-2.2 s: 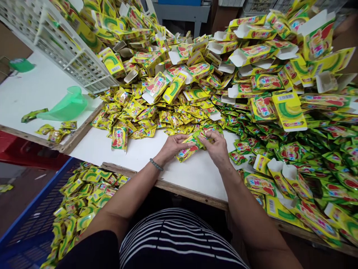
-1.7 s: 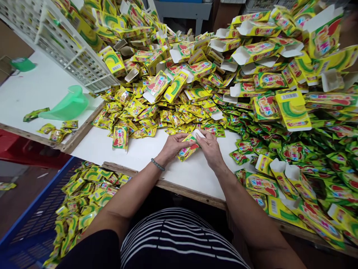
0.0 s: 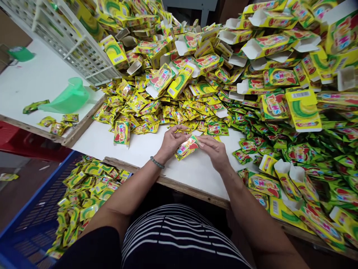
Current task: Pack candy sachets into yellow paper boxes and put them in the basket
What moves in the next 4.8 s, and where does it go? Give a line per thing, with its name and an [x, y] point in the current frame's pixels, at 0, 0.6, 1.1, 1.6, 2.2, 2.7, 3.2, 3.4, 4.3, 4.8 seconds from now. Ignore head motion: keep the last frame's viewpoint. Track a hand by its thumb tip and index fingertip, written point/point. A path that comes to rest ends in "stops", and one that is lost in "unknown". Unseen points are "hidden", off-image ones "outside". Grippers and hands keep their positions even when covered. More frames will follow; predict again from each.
yellow candy box: [187, 148] [196, 171] stops
yellow candy box: [216, 107] [216, 107] [216, 107] [216, 107] [216, 107] [216, 107] [219, 106] [224, 88] [200, 126] [195, 127]
bunch of candy sachets: hidden [212, 134] [213, 136] [211, 135] [208, 134] [205, 131] [224, 129] [230, 127] [207, 136] [208, 138]
left hand: [193, 136]/[187, 130] [192, 136]/[185, 140] [200, 130]/[194, 130] [199, 135]/[198, 126] [200, 140]/[197, 130] [206, 134]/[197, 132] [213, 111]/[217, 105] [222, 92]/[220, 95] [193, 122]/[195, 126] [199, 125]/[203, 133]
right hand: [197, 144]/[193, 139] [207, 135]/[217, 132] [212, 135]/[217, 131] unknown

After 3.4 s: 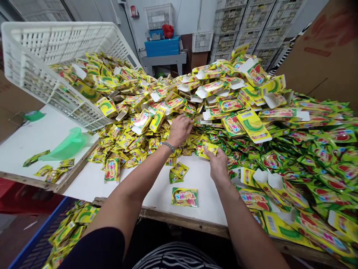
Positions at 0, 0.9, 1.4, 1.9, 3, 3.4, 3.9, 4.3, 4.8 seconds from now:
yellow candy box: [193, 121] [181, 153] [176, 155] [178, 163] [183, 170] [183, 167] [183, 167] [182, 169] [177, 159]
bunch of candy sachets: [207, 150] [188, 162] [187, 163] [199, 155] [197, 157] [193, 156] [192, 158] hidden hidden
left hand: [193, 124]/[193, 126] [174, 151]/[178, 154] [178, 153]/[185, 159] [184, 173]/[187, 169] [189, 168]/[191, 164] [187, 163]/[187, 160] [187, 165]/[186, 161] [188, 169]/[187, 162] [179, 156]/[176, 148]
right hand: [204, 148]/[207, 148] [182, 167]/[185, 160] [182, 167]/[185, 161] [196, 155]/[200, 150] [192, 159]/[195, 155] [194, 155]/[195, 156] [193, 157]/[195, 157] [189, 161]/[187, 165] [185, 159]/[186, 154]

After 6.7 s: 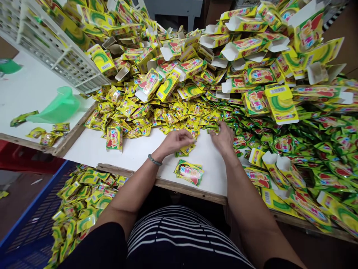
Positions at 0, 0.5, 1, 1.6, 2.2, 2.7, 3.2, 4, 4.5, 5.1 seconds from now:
yellow candy box: [114, 137] [114, 137] [114, 137] [114, 137] [114, 137] [114, 137] [114, 137] [114, 137] [142, 125] [189, 135]
bunch of candy sachets: hidden [190, 132] [192, 133] [192, 137] [195, 138] [215, 128] hidden hidden [202, 133] [206, 130]
left hand: [194, 143]/[191, 142] [193, 134]/[186, 134] [191, 130]/[189, 130] [179, 131]/[176, 132] [182, 143]/[183, 136] [184, 134]/[184, 132] [190, 133]/[189, 136] [163, 125]/[158, 120] [134, 120]/[128, 118] [193, 141]/[191, 136]
right hand: [211, 129]/[217, 123] [212, 132]/[209, 128] [193, 130]/[195, 130] [190, 137]/[192, 137] [192, 138]/[192, 136] [211, 129]/[215, 127] unknown

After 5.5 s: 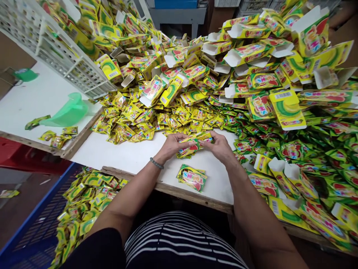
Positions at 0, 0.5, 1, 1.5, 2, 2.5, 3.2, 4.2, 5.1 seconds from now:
yellow candy box: [189, 146] [189, 143] [188, 137] [188, 142] [189, 147] [184, 147] [192, 169] stops
left hand: [195, 144]/[193, 142] [196, 142]/[193, 136] [191, 134]/[186, 124] [195, 142]/[188, 131] [195, 143]/[187, 132] [190, 138]/[185, 131] [191, 142]/[187, 143] [186, 143]/[183, 141] [191, 137]/[185, 138]
right hand: [198, 140]/[199, 136] [200, 134]/[200, 137] [197, 135]/[197, 129] [194, 139]/[192, 132] [195, 137]/[196, 137] [193, 142]/[189, 137] [201, 137]/[200, 136] [190, 146]/[196, 144] [192, 145]/[198, 144]

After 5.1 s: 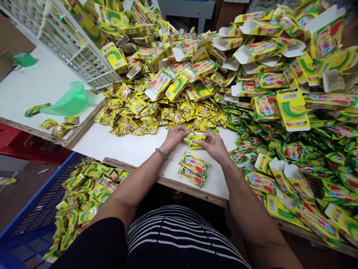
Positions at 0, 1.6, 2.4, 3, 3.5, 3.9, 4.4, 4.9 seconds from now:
yellow candy box: [178, 85] [195, 116] [196, 140] [194, 139] [194, 132] [195, 136] [193, 139] [193, 139]
bunch of candy sachets: [196, 137] hidden [209, 132] hidden hidden hidden hidden hidden
left hand: [195, 133]/[188, 133] [192, 114]/[188, 113] [202, 136]/[197, 135] [201, 136]/[198, 130] [197, 125]/[193, 118] unknown

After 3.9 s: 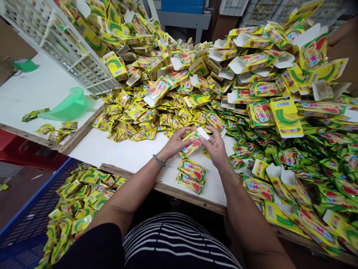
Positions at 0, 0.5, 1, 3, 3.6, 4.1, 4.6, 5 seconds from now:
yellow candy box: [193, 142] [191, 145] [191, 145] [195, 163] stops
yellow candy box: [215, 123] [215, 123] [215, 123] [215, 123] [215, 123] [201, 126] [200, 137] [202, 133]
bunch of candy sachets: hidden hidden hidden [216, 137] [226, 134] [224, 134] [221, 134] [218, 133]
right hand: [200, 138]/[199, 130] [198, 138]/[197, 134] [198, 139]/[195, 136] [218, 131]/[220, 130] [225, 131]/[225, 130] [223, 130]/[223, 129] unknown

